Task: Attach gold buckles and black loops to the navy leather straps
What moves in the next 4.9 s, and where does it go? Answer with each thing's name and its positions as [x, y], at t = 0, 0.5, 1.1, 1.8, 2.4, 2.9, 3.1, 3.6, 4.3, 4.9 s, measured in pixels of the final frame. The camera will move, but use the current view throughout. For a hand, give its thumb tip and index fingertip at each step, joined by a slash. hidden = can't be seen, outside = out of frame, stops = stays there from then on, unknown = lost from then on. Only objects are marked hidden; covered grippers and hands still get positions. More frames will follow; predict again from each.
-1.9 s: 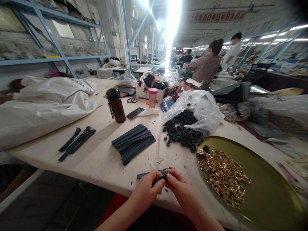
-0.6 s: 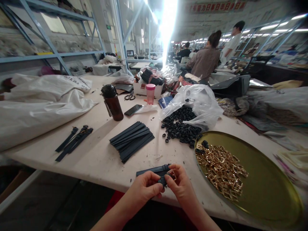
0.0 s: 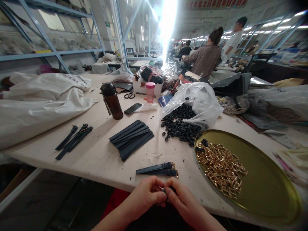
navy strap with gold buckle: [164, 191] [162, 172] [124, 156] hidden hidden hidden hidden hidden hidden hidden
bunch of buckled navy straps: [156, 170] [162, 169] [125, 153] [98, 146] [78, 141] stops
handful of black loops: hidden hidden hidden [179, 133] [175, 152] [182, 152] stops
navy leather strap: hidden hidden hidden hidden hidden [147, 151] [154, 179] [159, 175] [160, 174] [147, 181]
left hand: [167, 197]/[166, 190] [163, 179]/[164, 167] [115, 157]/[121, 155] unknown
right hand: [167, 189]/[165, 195] [172, 170]/[169, 169] [174, 162]/[171, 156] [177, 130]/[179, 129] [172, 149]/[174, 143] [176, 159]/[175, 151] [173, 158]/[172, 159] [179, 158]/[178, 161] [181, 165]/[181, 167] [167, 152]/[166, 154]

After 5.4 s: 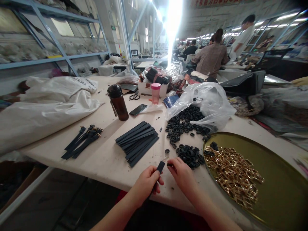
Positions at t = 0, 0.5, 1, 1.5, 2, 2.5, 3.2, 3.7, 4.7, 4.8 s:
navy leather strap: [157, 173] [164, 182] [174, 184] [173, 181] [167, 172] [166, 184] [161, 183] [165, 187] [165, 193] [165, 192]
black loop: [170, 165] [175, 172] [175, 184] [171, 178] [166, 173] [166, 184] hidden hidden hidden hidden
gold buckle: hidden hidden hidden hidden [177, 177] [174, 186] [175, 178] [169, 182] [169, 191] [168, 190]
left hand: [161, 173]/[162, 175] [168, 180]/[167, 191] [174, 187]/[174, 179] [173, 183]/[174, 189] [177, 177]/[174, 180] [172, 186]/[170, 188] [164, 184]/[166, 190] [171, 189]/[173, 193] [172, 195]/[168, 203] [173, 195]/[167, 202]
right hand: [169, 166]/[167, 166] [176, 174]/[177, 175] [176, 184]/[176, 182] [218, 164]/[214, 165] [178, 178]/[178, 182] [171, 179]/[174, 190] [178, 178]/[175, 174] [173, 182]/[171, 184] [171, 188]/[175, 191] [170, 188]/[173, 192]

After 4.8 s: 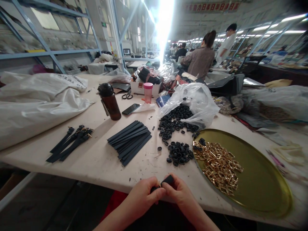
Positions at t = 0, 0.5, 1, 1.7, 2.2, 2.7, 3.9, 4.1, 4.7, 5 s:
navy leather strap: [157, 187] [147, 169] [149, 169] [151, 180] [147, 180] [145, 187] [158, 199] [159, 199] [158, 191] [155, 175]
gold buckle: [160, 185] hidden hidden hidden [153, 176] [162, 181] hidden hidden hidden hidden
black loop: [159, 149] [158, 147] [159, 163] [159, 178] [158, 177] hidden [160, 198] [160, 198] hidden hidden
left hand: [164, 189]/[159, 196] [151, 168]/[150, 172] [154, 168]/[153, 176] [156, 180]/[155, 188] [154, 179]/[154, 174] [158, 185]/[155, 185] [157, 203]/[163, 192] [157, 200]/[162, 189] [161, 193]/[161, 202] [158, 174]/[157, 178]
right hand: [162, 183]/[165, 187] [159, 149]/[158, 152] [162, 161]/[162, 166] [159, 175]/[159, 175] [165, 169]/[159, 175] [161, 183]/[160, 190] [164, 197]/[162, 195] [165, 196]/[164, 197] [164, 188]/[161, 190] [161, 172]/[159, 171]

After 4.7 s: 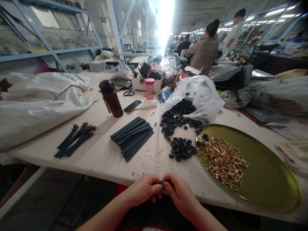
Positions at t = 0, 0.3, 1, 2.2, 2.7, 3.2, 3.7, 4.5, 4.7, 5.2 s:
navy leather strap: [160, 184] [157, 169] [150, 162] stops
navy leather strap: hidden hidden [144, 140] [155, 174] [160, 176] [162, 186] [162, 182] [165, 182] [164, 180] [164, 174]
black loop: hidden hidden hidden [174, 159] [166, 171] [163, 185] [163, 181] [167, 181] hidden hidden
left hand: [163, 186]/[163, 195] [160, 168]/[159, 172] [141, 151]/[146, 145] [156, 176]/[163, 177] [161, 177]/[164, 186] [161, 188]/[160, 199] [164, 185]/[163, 196] [167, 185]/[167, 196] [164, 183]/[166, 175] [163, 174]/[165, 182]
right hand: [166, 182]/[164, 183] [163, 167]/[161, 166] [173, 156]/[171, 156] [176, 157]/[173, 154] [165, 173]/[164, 170] [164, 184]/[160, 182] [165, 182]/[164, 180] [166, 183]/[167, 182] [170, 176]/[170, 176] [203, 151]/[200, 152]

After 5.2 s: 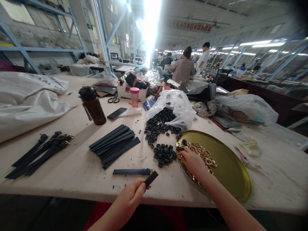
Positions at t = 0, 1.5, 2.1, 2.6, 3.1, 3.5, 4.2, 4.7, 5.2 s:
navy leather strap: [146, 184] [144, 185] [141, 191] [141, 195] [140, 193] [135, 184] [131, 182] [136, 190] [134, 190]
gold buckle: [180, 156] [151, 179] [145, 187] [143, 191] [141, 189] hidden hidden hidden [137, 185]
black loop: hidden hidden hidden hidden hidden hidden [144, 174] [144, 184] [140, 185]
left hand: [145, 184]/[147, 192] [143, 188]/[146, 195] [148, 190]/[147, 197] [145, 196]/[143, 204] [145, 196]/[146, 186] [140, 182]/[141, 186] [137, 179]/[138, 187] [141, 188]/[143, 196] [138, 191]/[142, 185]
right hand: [182, 157]/[180, 158] [152, 177]/[151, 176] [150, 181]/[150, 187] [147, 192]/[150, 194] [150, 184]/[149, 191] [155, 158]/[153, 160] [143, 172]/[142, 177] [144, 185]/[140, 182] [142, 181]/[144, 184]

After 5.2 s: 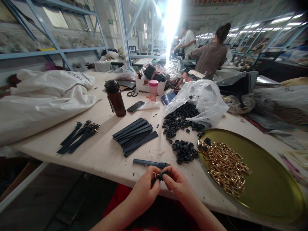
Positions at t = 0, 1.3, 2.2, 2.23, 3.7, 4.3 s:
navy leather strap: [154, 180] [159, 185] [162, 194] [162, 194] [158, 179] [150, 165]
black loop: hidden [163, 183] [163, 193] [163, 193] hidden [159, 167]
gold buckle: [157, 176] [173, 176] [176, 192] [176, 192] hidden [169, 171]
black loop: [160, 176] [166, 182] hidden hidden hidden [165, 169]
left hand: [158, 182]/[162, 177] [163, 190]/[162, 187] [163, 202]/[167, 189] [163, 201]/[167, 189] [161, 182]/[159, 186] [144, 142]/[144, 143]
right hand: [163, 173]/[164, 176] [167, 176]/[172, 181] [169, 191]/[168, 193] [169, 190]/[168, 193] [165, 179]/[162, 174] [166, 173]/[167, 164]

